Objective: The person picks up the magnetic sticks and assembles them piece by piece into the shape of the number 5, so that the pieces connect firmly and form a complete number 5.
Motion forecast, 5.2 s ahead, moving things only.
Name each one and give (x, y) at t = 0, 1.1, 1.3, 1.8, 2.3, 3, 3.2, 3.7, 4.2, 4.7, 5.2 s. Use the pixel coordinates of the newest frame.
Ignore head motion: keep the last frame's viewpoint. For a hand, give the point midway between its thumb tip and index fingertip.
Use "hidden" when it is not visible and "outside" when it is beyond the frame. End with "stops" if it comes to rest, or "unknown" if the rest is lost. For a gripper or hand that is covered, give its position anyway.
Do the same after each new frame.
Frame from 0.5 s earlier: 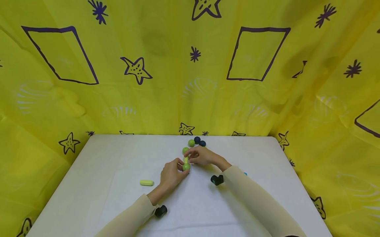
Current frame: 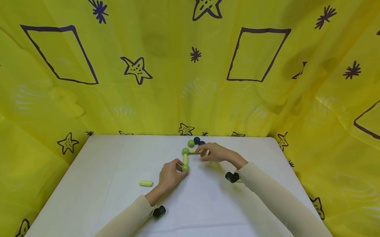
blue magnetic stick: (242, 174) (242, 174) (242, 174) (242, 174) (237, 173) (237, 173) (237, 174) (234, 163) (230, 159) (214, 161) (200, 165)
right hand: (201, 157) (230, 166) (234, 169) (240, 175) (240, 175) (239, 175) (239, 174) (237, 165) (232, 160) (217, 162) (202, 166)

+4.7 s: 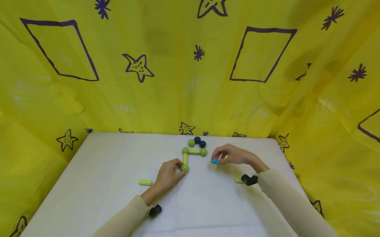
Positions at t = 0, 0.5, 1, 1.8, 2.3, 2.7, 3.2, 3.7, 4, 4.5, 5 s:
blue magnetic stick: (215, 161) (200, 165) (197, 168) stops
right hand: (218, 162) (203, 166) (199, 169) (196, 169) (201, 166) (213, 163) (219, 158) (214, 149) (210, 146) (207, 144) (206, 145)

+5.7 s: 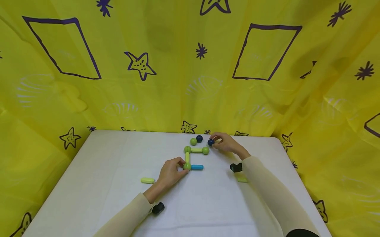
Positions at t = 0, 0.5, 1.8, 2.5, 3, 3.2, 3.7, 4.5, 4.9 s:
dark blue magnetic ball: (211, 142) (218, 147) (209, 164) (208, 164) stops
right hand: (214, 143) (221, 148) (212, 166) (210, 165) (210, 164) (210, 163) (210, 162) (232, 168) (241, 171)

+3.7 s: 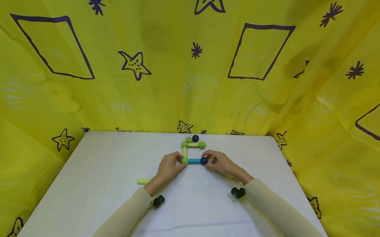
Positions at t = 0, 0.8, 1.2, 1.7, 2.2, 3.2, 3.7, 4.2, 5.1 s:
light green magnetic stick: (239, 179) (239, 179) (239, 179) (239, 178) (238, 178) (237, 168) (235, 168) (224, 170) (208, 171)
right hand: (206, 162) (228, 167) (237, 170) (240, 178) (239, 180) (240, 170) (238, 170) (226, 171) (211, 172)

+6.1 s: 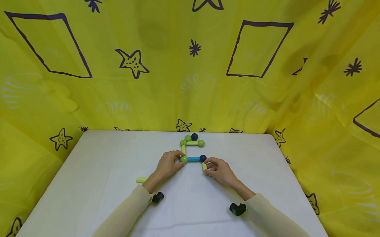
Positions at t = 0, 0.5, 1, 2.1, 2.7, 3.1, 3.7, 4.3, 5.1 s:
dark blue magnetic ball: (194, 137) (194, 137) (194, 137) (194, 137) (194, 137) (194, 137) (194, 136) (194, 136) (205, 136)
right hand: (206, 168) (206, 168) (207, 169) (208, 146) (200, 135) (197, 134) (196, 136) (196, 136) (206, 137)

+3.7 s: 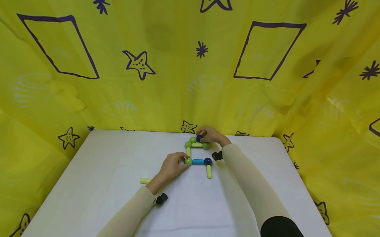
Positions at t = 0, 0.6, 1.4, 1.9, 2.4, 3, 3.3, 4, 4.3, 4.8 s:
dark blue magnetic ball: (199, 138) (200, 137) (210, 138) (214, 150) (217, 165) (214, 181) (214, 181) stops
left hand: (192, 162) (192, 162) (192, 162) (192, 162) (192, 162) (192, 163) (192, 162) (192, 162) (194, 161) (205, 164)
right hand: (201, 138) (202, 137) (211, 139) (216, 151) (219, 166) (216, 182) (215, 182) (216, 183) stops

